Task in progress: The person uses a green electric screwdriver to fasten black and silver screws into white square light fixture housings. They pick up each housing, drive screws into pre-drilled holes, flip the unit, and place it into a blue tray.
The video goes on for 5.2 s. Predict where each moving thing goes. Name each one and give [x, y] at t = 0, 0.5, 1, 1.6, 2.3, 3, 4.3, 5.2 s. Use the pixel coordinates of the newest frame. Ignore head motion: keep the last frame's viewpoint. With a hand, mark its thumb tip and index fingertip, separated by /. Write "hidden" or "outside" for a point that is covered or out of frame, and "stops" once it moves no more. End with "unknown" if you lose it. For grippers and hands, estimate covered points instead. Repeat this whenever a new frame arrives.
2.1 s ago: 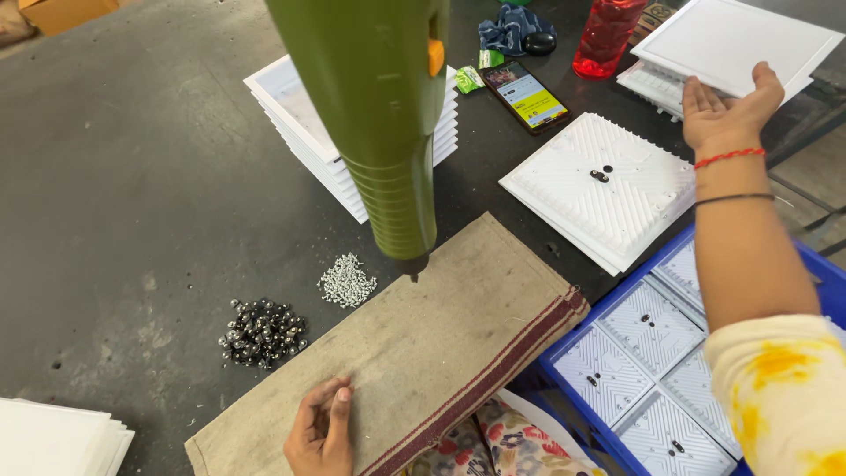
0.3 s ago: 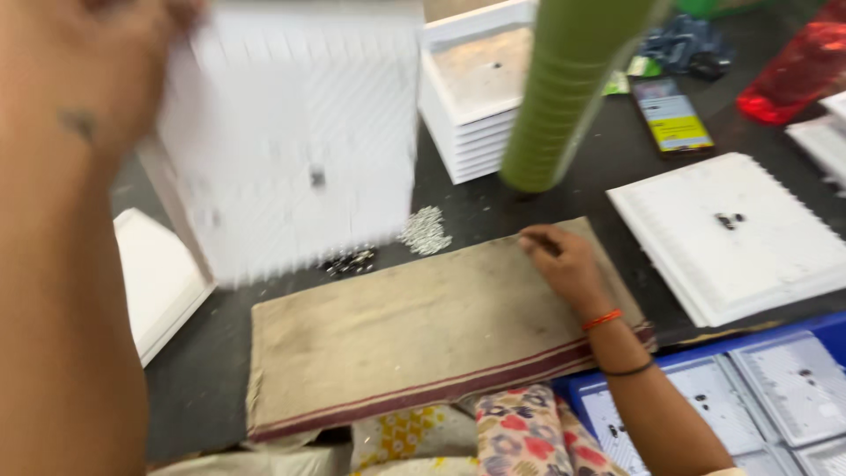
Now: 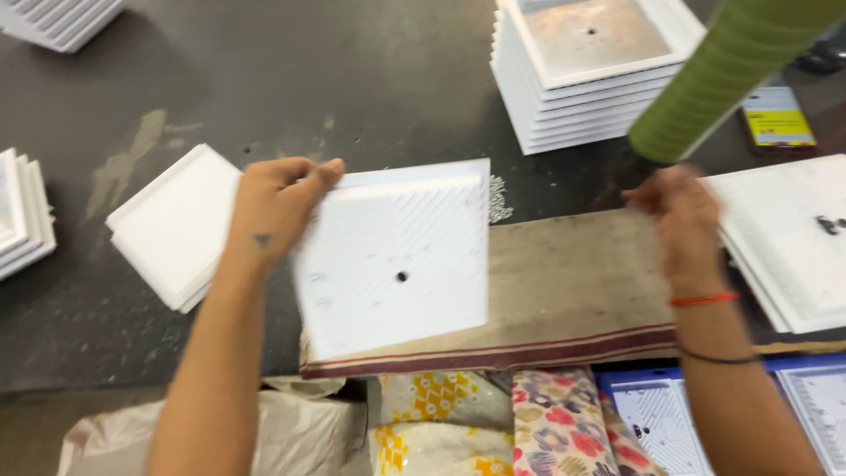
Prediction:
green electric screwdriver: [727, 66] [649, 65] [629, 157] [551, 146] [536, 166] [529, 160] [616, 155] [618, 155]
white ribbed square housing: [397, 264] [427, 290] [459, 326] [461, 297] [451, 283] [449, 286] [453, 293] [456, 291]
small black screw clamp: hidden hidden hidden hidden hidden hidden [388, 222] [450, 270]
left hand: [338, 166]/[333, 197] [374, 211]/[380, 226] [420, 256]/[409, 247] [502, 370]/[473, 294] [501, 361]/[470, 297] [503, 362]/[473, 303] [397, 225]/[391, 214] [458, 276]/[454, 264]
right hand: [674, 168]/[656, 174] [679, 80]/[646, 49] [640, 112]/[631, 98] [492, 185]/[503, 167] [477, 207]/[493, 187] [471, 201]/[485, 183] [560, 169]/[574, 173] [539, 193]/[556, 181]

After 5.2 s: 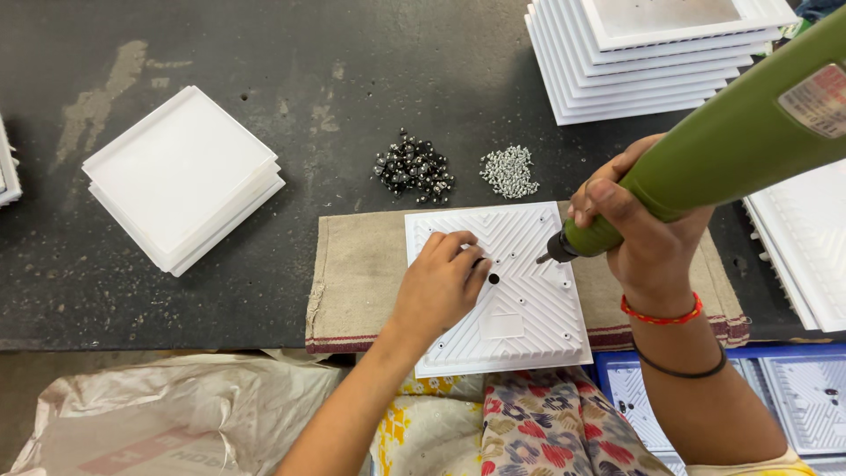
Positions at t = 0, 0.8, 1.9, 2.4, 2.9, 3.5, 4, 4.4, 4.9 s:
green electric screwdriver: [720, 145] [698, 146] [629, 142] [620, 128] [598, 140] [639, 119] [756, 79] [731, 103] [702, 130]
white ribbed square housing: [496, 284] [494, 282] [492, 282] [491, 284] [491, 283] [494, 284] [524, 242] [499, 279] [492, 274]
small black screw clamp: [476, 258] [494, 260] [494, 257] [491, 259] [491, 259] [491, 259] hidden hidden hidden
left hand: [485, 265]/[482, 252] [488, 265]/[489, 257] [477, 268]/[488, 261] [460, 258]/[464, 246] [459, 257]/[462, 246] [480, 369]/[494, 295] [448, 222]/[455, 184] [495, 206]/[466, 183] [209, 220]/[203, 204]
right hand: [604, 183]/[624, 170] [587, 182]/[609, 171] [524, 191]/[542, 177] [524, 176]/[541, 165] [524, 180]/[541, 169] [572, 141]/[588, 141] [732, 85]/[749, 77] [639, 222]/[657, 210] [602, 249]/[611, 244]

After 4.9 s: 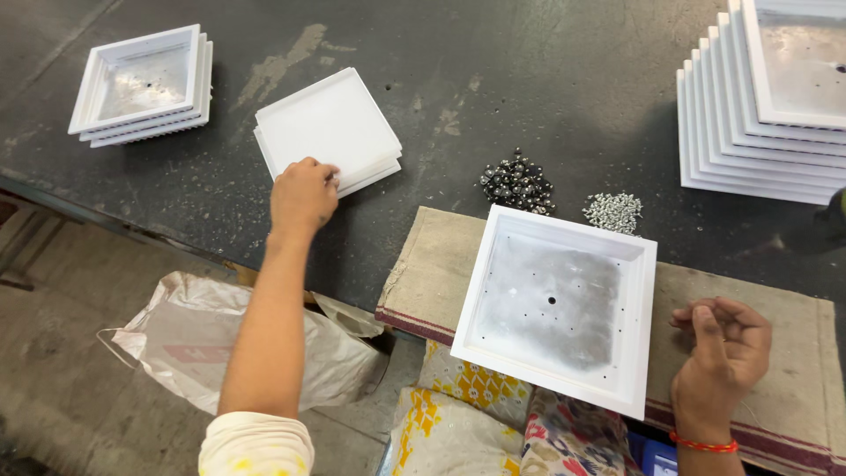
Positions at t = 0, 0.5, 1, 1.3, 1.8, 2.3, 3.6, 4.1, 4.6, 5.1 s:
white ribbed square housing: [558, 307] [558, 307] [558, 307] [558, 307] [558, 307] [576, 296] [561, 302] [603, 342] [619, 350] [613, 365]
white square diffuser panel: [328, 130] [354, 110] [525, 330] [554, 308] [570, 290] [598, 285] [551, 306] hidden hidden hidden
left hand: [338, 182]/[337, 169] [312, 194]/[310, 181] [548, 428]/[549, 398] [520, 377]/[536, 418] [563, 471]/outside [573, 344]/[541, 272] [513, 306]/[470, 269] [487, 409]/[544, 356] [559, 352]/[558, 289] [553, 378]/[543, 321]
right hand: [700, 314]/[714, 312] [676, 335]/[683, 331] [683, 311]/[688, 272] [588, 323]/[612, 271] [526, 323]/[534, 268] [557, 317]/[584, 268] [619, 304]/[664, 274] [652, 291]/[674, 279] [643, 367]/[647, 333] [661, 247]/[661, 235]

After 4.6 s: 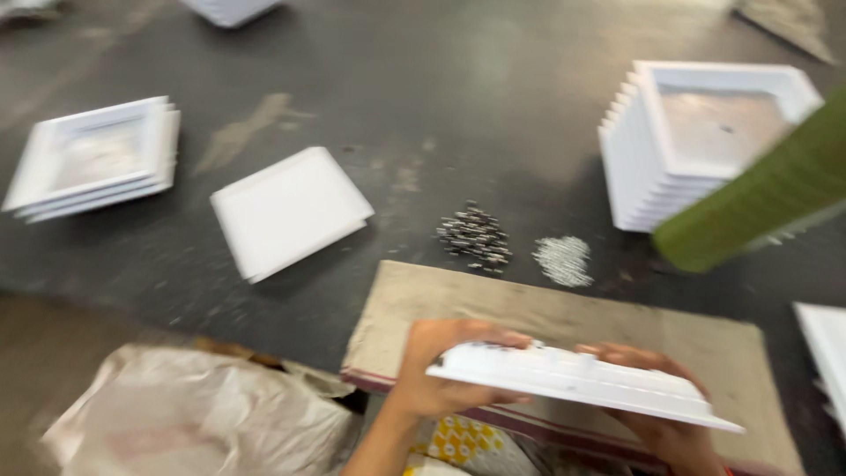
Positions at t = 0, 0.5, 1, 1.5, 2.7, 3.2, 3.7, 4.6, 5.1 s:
green electric screwdriver: [767, 185] [767, 185] [767, 185] [767, 185] [767, 185] [767, 185] [767, 185] [767, 185] outside
white ribbed square housing: [582, 383] [596, 392] [602, 390] [596, 377] [572, 369] [587, 376] [567, 373] [581, 365] [585, 364]
small black screw clamp: hidden [540, 347] [542, 344] [541, 338] hidden [534, 336] hidden hidden [531, 327]
small silver screw: hidden hidden [606, 260] hidden [587, 375] [587, 394] [588, 386] [589, 372] [588, 382]
left hand: [524, 394]/[516, 333] [521, 421]/[506, 365] [514, 423]/[510, 371] [515, 412]/[510, 360] [528, 388]/[511, 334] [524, 395]/[512, 343] [527, 395]/[512, 346] [535, 381]/[516, 333] [532, 387]/[514, 340]
right hand: [606, 397]/[606, 363] [610, 278]/[608, 267] [613, 262]/[614, 256] [702, 321]/[700, 309] [618, 381]/[581, 365] [762, 344]/[732, 316] [608, 399]/[592, 396] [695, 248]/[695, 242] outside

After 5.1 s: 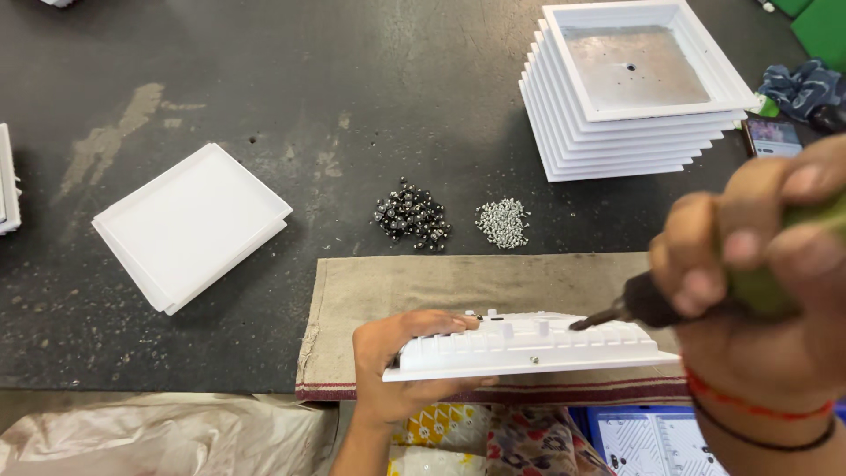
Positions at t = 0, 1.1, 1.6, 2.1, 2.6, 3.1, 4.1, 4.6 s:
green electric screwdriver: [780, 258] [738, 251] [803, 173] [809, 145] stops
white ribbed square housing: [529, 346] [523, 328] [524, 322] [454, 326] [513, 346] [508, 362] [518, 376] [492, 371]
white square diffuser panel: hidden hidden [538, 341] [454, 330] hidden hidden hidden hidden
small black screw clamp: [472, 313] hidden hidden hidden hidden hidden [509, 333] hidden
small silver screw: [534, 358] [536, 333] [527, 320] hidden hidden hidden hidden hidden
left hand: [481, 375]/[457, 330] [487, 357]/[465, 311] [480, 342]/[452, 306] [322, 380]/[357, 320] [446, 387]/[419, 315] [460, 392]/[435, 341] [450, 419]/[440, 361] [462, 395]/[437, 345]
right hand: [799, 247]/[794, 227] [634, 284]/[669, 228] [716, 207]/[710, 176] [523, 382]/[537, 353] [581, 378]/[589, 318] [548, 230]/[544, 219] [650, 339]/[642, 327] [539, 393]/[530, 383]

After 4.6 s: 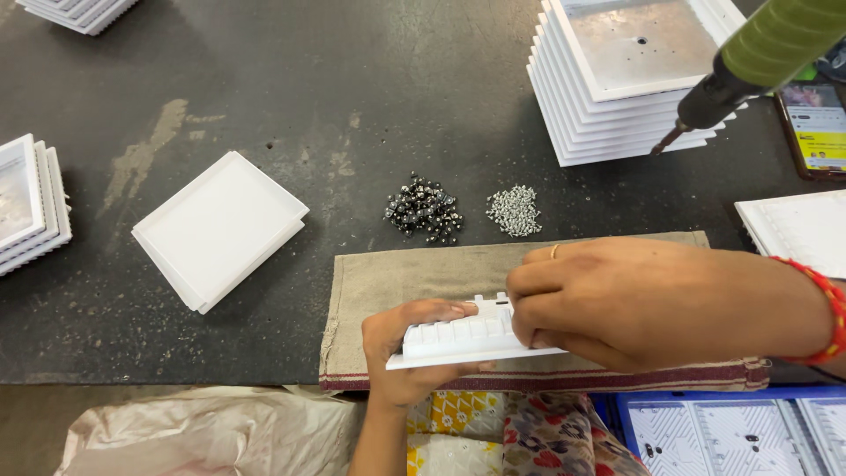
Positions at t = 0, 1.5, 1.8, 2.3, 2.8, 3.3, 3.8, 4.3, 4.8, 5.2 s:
green electric screwdriver: [773, 46] [773, 46] [773, 46] [736, 203] [715, 217] [727, 201] [752, 133] [823, 67] [621, 3] [621, 3]
white ribbed square housing: [509, 337] [520, 334] [532, 321] [532, 315] [523, 311] [519, 297] [528, 298] [528, 332] [737, 441] outside
small black screw clamp: hidden hidden [519, 289] [520, 286] hidden hidden hidden [515, 279] [821, 247] outside
small silver screw: hidden hidden [533, 328] [536, 326] [536, 321] [537, 299] [535, 300] [582, 376] hidden hidden
left hand: [481, 360]/[455, 314] [478, 358]/[461, 312] [486, 347]/[458, 302] [488, 342]/[461, 299] [490, 339]/[461, 295] [490, 322]/[460, 280] [490, 322]/[459, 283] [464, 399]/[466, 378] [517, 400]/[530, 360] [508, 307]/[500, 291]
right hand: [552, 350]/[543, 341] [536, 334]/[540, 330] [681, 163]/[684, 151] [705, 213]/[717, 183] [637, 252]/[654, 203] [613, 236]/[636, 182] [622, 203]/[647, 160] [822, 135]/[821, 82] outside outside

